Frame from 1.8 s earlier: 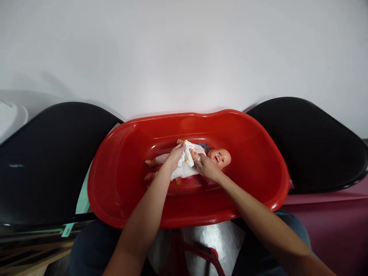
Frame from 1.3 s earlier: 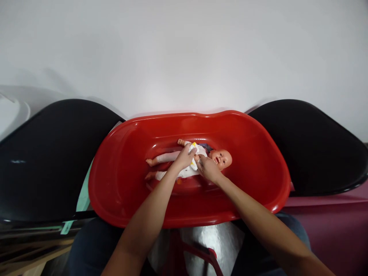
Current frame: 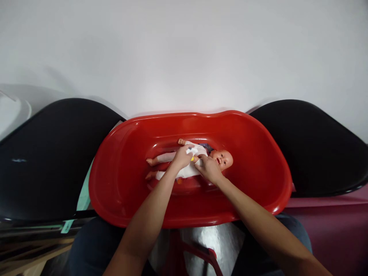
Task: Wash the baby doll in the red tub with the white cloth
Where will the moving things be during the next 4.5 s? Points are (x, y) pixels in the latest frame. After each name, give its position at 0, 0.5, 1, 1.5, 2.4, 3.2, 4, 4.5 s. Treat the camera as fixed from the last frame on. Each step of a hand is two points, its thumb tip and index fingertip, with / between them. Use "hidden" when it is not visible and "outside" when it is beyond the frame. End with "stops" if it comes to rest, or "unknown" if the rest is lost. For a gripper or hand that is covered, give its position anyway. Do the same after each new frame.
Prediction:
white cloth with yellow print: (192, 155) (189, 149) (189, 156) (192, 155) (188, 162) hidden (187, 157) (196, 157)
left hand: (192, 154)/(195, 146) (188, 145)/(191, 140) (186, 138)/(189, 142) (196, 146)/(196, 145) (195, 148)/(192, 146) unknown
right hand: (195, 163)/(197, 157) (195, 162)/(197, 160) (195, 160)/(199, 161) (193, 165)/(196, 166) (193, 164)/(195, 166) (193, 169)/(194, 167) (194, 166)/(196, 164) (194, 164)/(197, 163)

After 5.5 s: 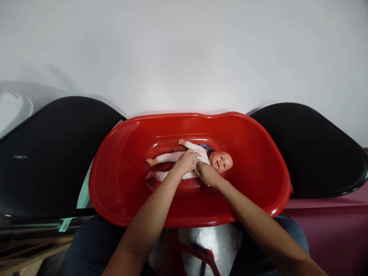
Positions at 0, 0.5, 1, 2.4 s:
white cloth with yellow print: (197, 159) (189, 154) hidden (196, 157)
left hand: (198, 157)/(200, 157) (191, 147)/(192, 146) unknown

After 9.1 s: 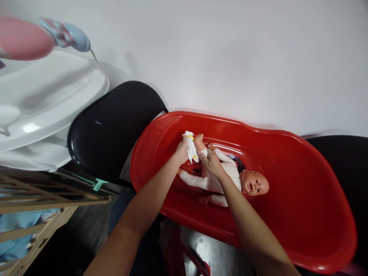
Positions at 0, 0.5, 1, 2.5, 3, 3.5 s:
left hand: (183, 132)/(195, 136) (182, 129)/(196, 133) (197, 144)/(199, 138) (190, 137)/(189, 140) (192, 142)/(192, 138) (192, 137)/(191, 141)
right hand: (200, 152)/(198, 152) (196, 156)/(195, 157) (195, 158)/(196, 155) (199, 155)/(199, 150) (197, 156)/(196, 153) (195, 159)/(194, 156)

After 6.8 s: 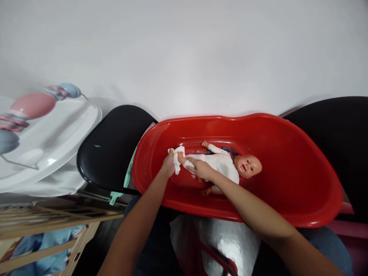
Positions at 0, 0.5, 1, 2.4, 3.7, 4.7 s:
white cloth with yellow print: (177, 158) (182, 154) (183, 160) (182, 147) (184, 154) (183, 160)
left hand: (172, 147)/(180, 151) (185, 154)/(184, 154) (177, 146)/(186, 153) (187, 149)/(186, 144) (189, 155)/(186, 156) (178, 145)/(186, 147)

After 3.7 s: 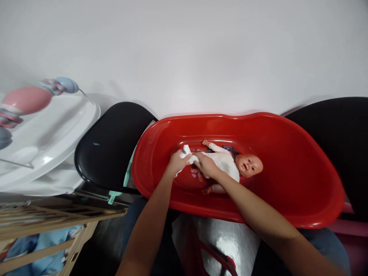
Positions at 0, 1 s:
left hand: (190, 154)/(187, 155) (180, 144)/(187, 146)

